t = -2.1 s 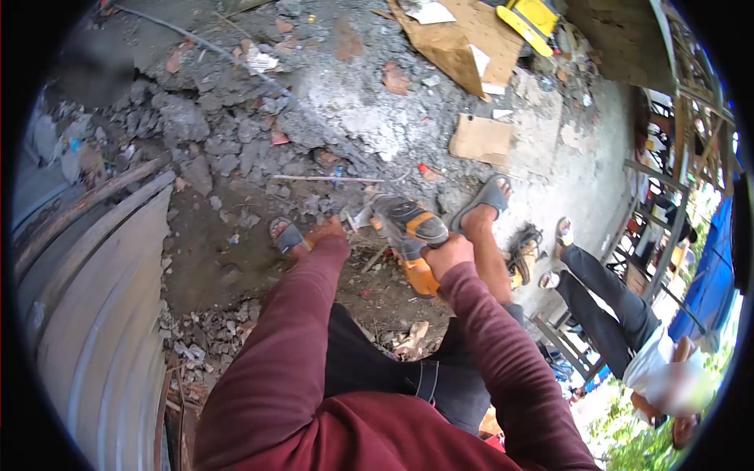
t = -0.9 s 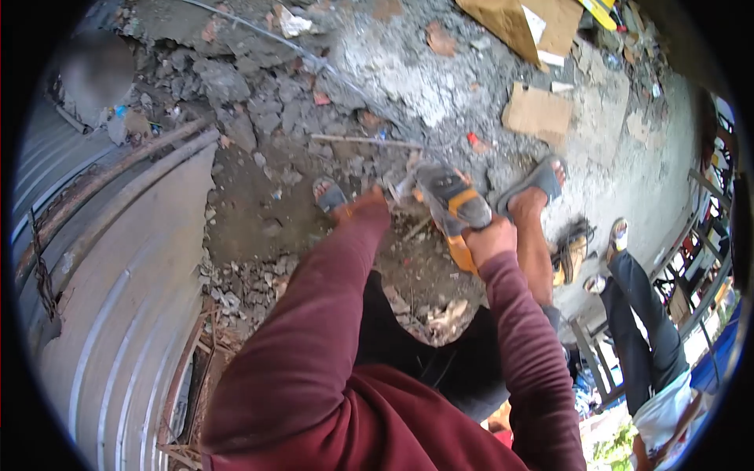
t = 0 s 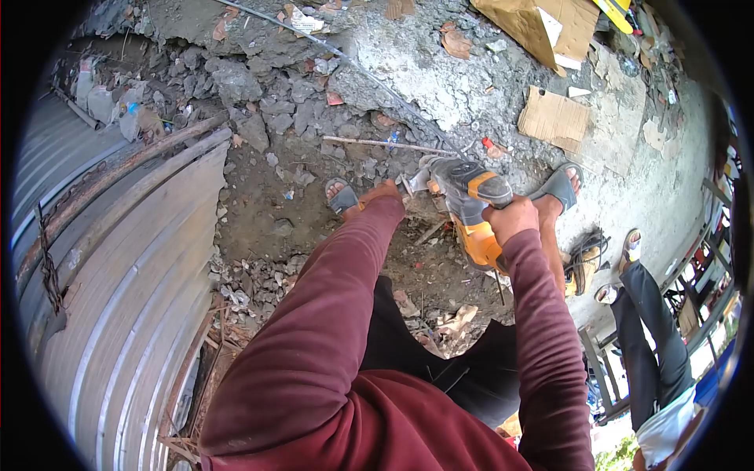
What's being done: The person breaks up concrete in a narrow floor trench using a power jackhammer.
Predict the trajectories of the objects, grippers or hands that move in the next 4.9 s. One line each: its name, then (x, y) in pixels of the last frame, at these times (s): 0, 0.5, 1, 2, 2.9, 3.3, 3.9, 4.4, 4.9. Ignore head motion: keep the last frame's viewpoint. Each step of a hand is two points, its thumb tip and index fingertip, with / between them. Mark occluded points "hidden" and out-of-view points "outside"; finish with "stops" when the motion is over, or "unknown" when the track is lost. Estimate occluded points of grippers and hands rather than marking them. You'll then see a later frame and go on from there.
orange and gray power jackhammer: (468, 198) (469, 192) (475, 183) (467, 181) (454, 212) (445, 293) (466, 260) (450, 266) (448, 271)
left hand: (394, 207)/(385, 188) (396, 199)/(388, 188) (398, 198)/(390, 186) (402, 203)/(395, 195) (389, 217)/(385, 203) (369, 270)/(368, 256) (398, 237)/(399, 233) (387, 231)/(387, 227) (387, 231)/(386, 229)
right hand: (487, 212)/(499, 207) (489, 203)/(500, 202) (494, 194)/(507, 193) (489, 194)/(497, 189) (463, 245)/(474, 235) (440, 355)/(449, 341) (473, 292)/(476, 293) (447, 303)/(455, 301) (446, 309)/(452, 307)

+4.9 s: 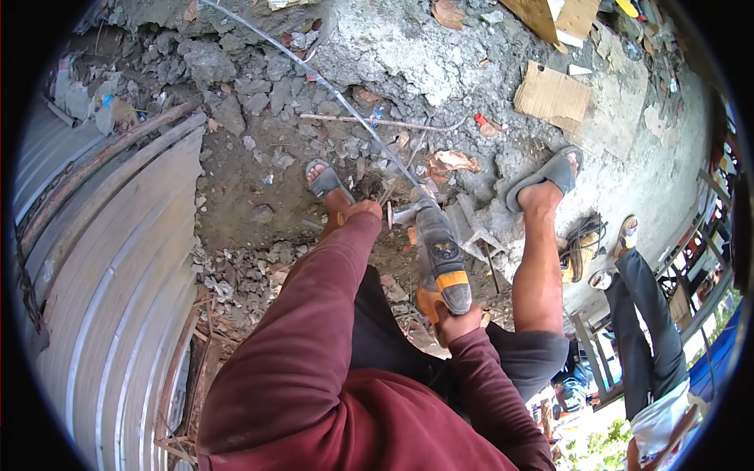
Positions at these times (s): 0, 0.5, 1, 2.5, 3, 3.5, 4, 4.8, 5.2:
orange and gray power jackhammer: (439, 259) (453, 252) (453, 248) (463, 239) (458, 236) (427, 264) (418, 269) (453, 250) (465, 257)
left hand: (372, 215)/(371, 213) (379, 215)/(380, 209) (379, 208)/(378, 204) (385, 205)/(384, 201) (381, 200)/(377, 193) (348, 218)/(341, 180) (254, 250)/(237, 224) (386, 216)/(384, 212) (399, 218)/(395, 213)
right hand: (438, 303)/(445, 299) (458, 290)/(464, 288) (458, 285)/(464, 284) (473, 268)/(483, 265) (467, 262)/(474, 258) (424, 292)/(437, 286) (418, 283)/(431, 284) (458, 272)/(465, 272) (476, 283)/(480, 288)

